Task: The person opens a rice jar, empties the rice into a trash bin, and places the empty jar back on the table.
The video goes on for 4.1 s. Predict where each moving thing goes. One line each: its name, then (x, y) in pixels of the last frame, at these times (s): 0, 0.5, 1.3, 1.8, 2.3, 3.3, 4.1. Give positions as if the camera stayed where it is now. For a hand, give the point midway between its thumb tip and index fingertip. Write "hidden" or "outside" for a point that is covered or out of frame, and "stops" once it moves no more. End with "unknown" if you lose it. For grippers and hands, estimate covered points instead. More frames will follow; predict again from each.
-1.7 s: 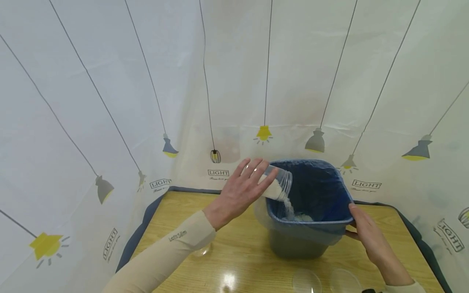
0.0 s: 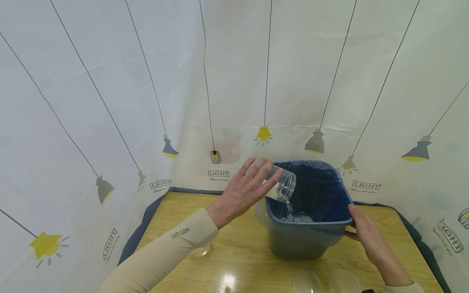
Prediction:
clear plastic jar: (275, 181) (275, 182) (274, 181) (276, 182) (279, 184) (284, 186) (283, 185)
left hand: (268, 177) (267, 177) (267, 177) (268, 180) (271, 181) (279, 182) (277, 181)

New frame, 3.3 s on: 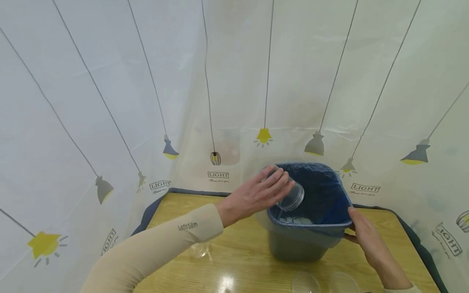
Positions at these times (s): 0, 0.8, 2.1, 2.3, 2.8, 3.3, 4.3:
clear plastic jar: (284, 188) (282, 187) (284, 190) (283, 189) (281, 190) (274, 185) (250, 189)
left hand: (279, 184) (277, 182) (278, 185) (277, 186) (274, 185) (266, 180) (243, 188)

